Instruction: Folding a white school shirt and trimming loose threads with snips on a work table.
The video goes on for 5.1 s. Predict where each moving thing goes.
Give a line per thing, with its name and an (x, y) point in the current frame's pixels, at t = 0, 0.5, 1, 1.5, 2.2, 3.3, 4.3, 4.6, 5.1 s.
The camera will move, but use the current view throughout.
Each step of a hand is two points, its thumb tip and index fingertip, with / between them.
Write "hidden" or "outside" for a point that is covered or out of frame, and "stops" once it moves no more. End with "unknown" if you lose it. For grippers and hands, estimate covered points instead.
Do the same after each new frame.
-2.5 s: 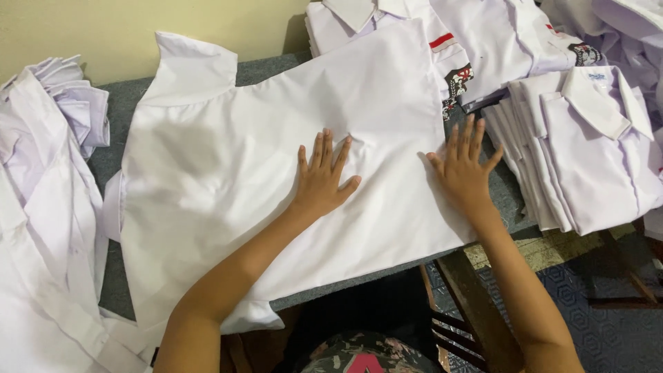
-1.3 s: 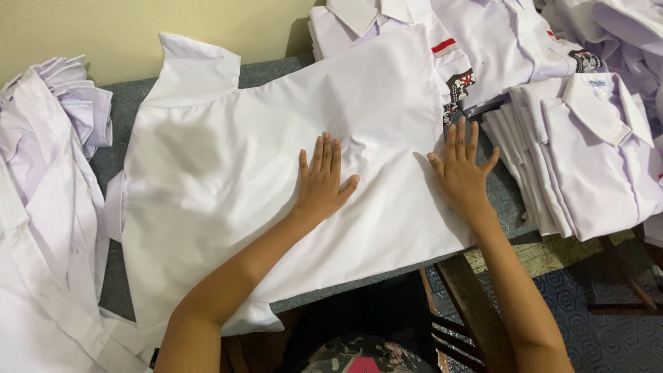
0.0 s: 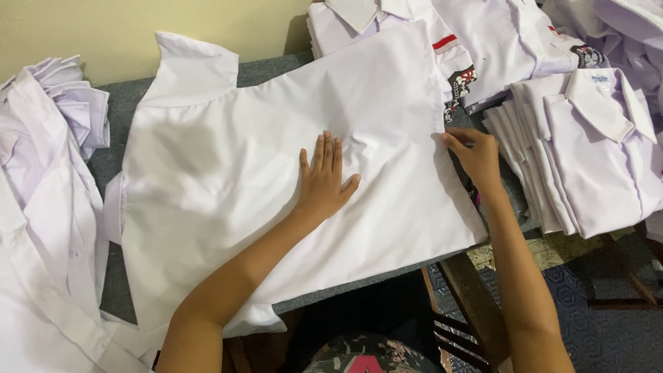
right hand: (439, 137)/(446, 133) (478, 114)/(487, 119) (436, 159)/(452, 153) (398, 255)/(399, 218) (485, 239)/(485, 234) (484, 246)/(489, 243) (437, 270)/(438, 269) (532, 214)/(518, 223) (402, 242)/(398, 204)

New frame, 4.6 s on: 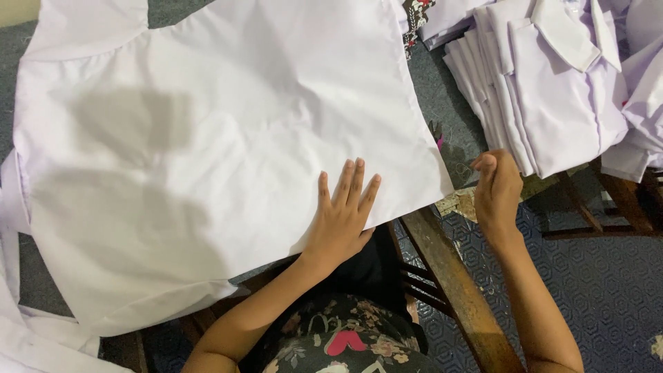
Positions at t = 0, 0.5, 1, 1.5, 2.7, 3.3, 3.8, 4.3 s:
left hand: (371, 229)/(379, 177) (380, 229)/(376, 183) (365, 237)/(372, 194) (289, 259)/(290, 226) (92, 258)/(89, 228) (90, 258)/(86, 228) stops
right hand: (490, 155)/(476, 167) (356, 197)/(351, 156) (379, 171)/(380, 136) (364, 165)/(353, 133) (214, 288)/(180, 250) (178, 244)/(165, 213) (183, 234)/(187, 227) (181, 235)/(186, 224)

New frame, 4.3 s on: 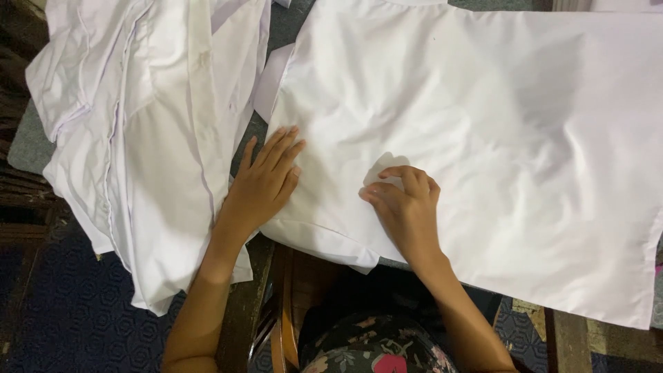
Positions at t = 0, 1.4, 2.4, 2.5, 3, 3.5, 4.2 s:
left hand: (297, 168)/(306, 143) (298, 169)/(306, 141) (299, 168)/(306, 144) (299, 169)/(306, 144) (301, 168)/(308, 143) (303, 168)/(309, 142) (398, 48)/(412, 3)
right hand: (366, 196)/(373, 189) (437, 266)/(425, 246) (369, 198)/(371, 191) (354, 198)/(364, 190) (349, 302)/(350, 291) (467, 255)/(476, 219) (491, 251)/(506, 222)

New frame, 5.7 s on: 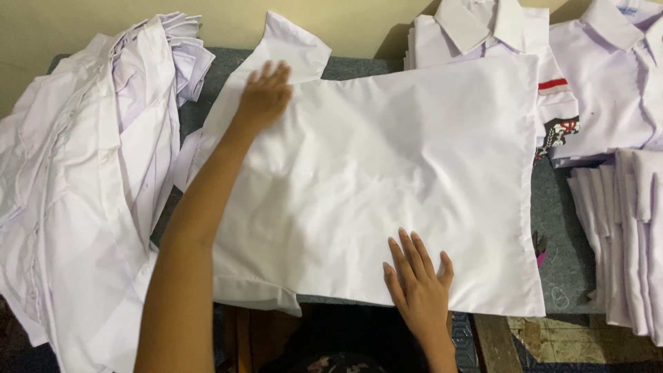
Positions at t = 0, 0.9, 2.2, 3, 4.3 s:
left hand: (289, 87)/(288, 68) (257, 112)/(240, 80) (330, 78)/(341, 69) (237, 250)/(249, 223) (169, 273)/(193, 247)
right hand: (387, 266)/(389, 240) (388, 267)/(391, 240) (389, 266)/(392, 240) (449, 281)/(456, 255) (333, 312)/(319, 278)

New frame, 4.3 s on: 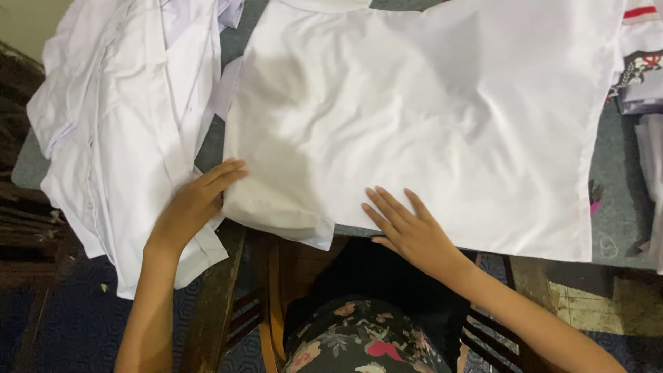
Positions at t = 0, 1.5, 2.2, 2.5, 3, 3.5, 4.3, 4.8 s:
white short-sleeved school shirt: (409, 119) (411, 97) (408, 93) stops
left hand: (218, 190)/(240, 169) (218, 131)/(211, 144) (232, 113)/(228, 126) (234, 119)/(228, 131) (235, 120)/(230, 122) stops
right hand: (372, 241)/(362, 206) (607, 163)/(621, 184) (582, 147)/(586, 149) (574, 148)/(584, 151) (586, 142)/(609, 136) (548, 170)/(584, 137) (574, 167)/(588, 135) (500, 172)/(510, 140)

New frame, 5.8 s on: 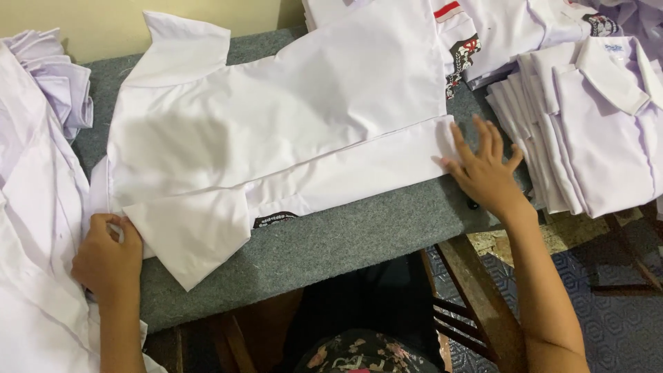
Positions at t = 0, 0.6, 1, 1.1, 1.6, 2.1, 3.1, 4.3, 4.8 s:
left hand: (121, 222)/(120, 228) (121, 219)/(119, 228) (120, 219)/(118, 227) (120, 219)/(116, 224) (117, 219)/(116, 226) (117, 218)/(118, 226) (207, 220)/(201, 189) (215, 223)/(206, 191) (181, 242)/(149, 212)
right hand: (444, 160)/(454, 121) (383, 193)/(372, 157) (283, 234)/(270, 193) (270, 229)/(255, 190) (261, 228)/(245, 191) (210, 162)/(213, 143) (244, 242)/(222, 212) (416, 168)/(420, 135) (470, 139)/(482, 115)

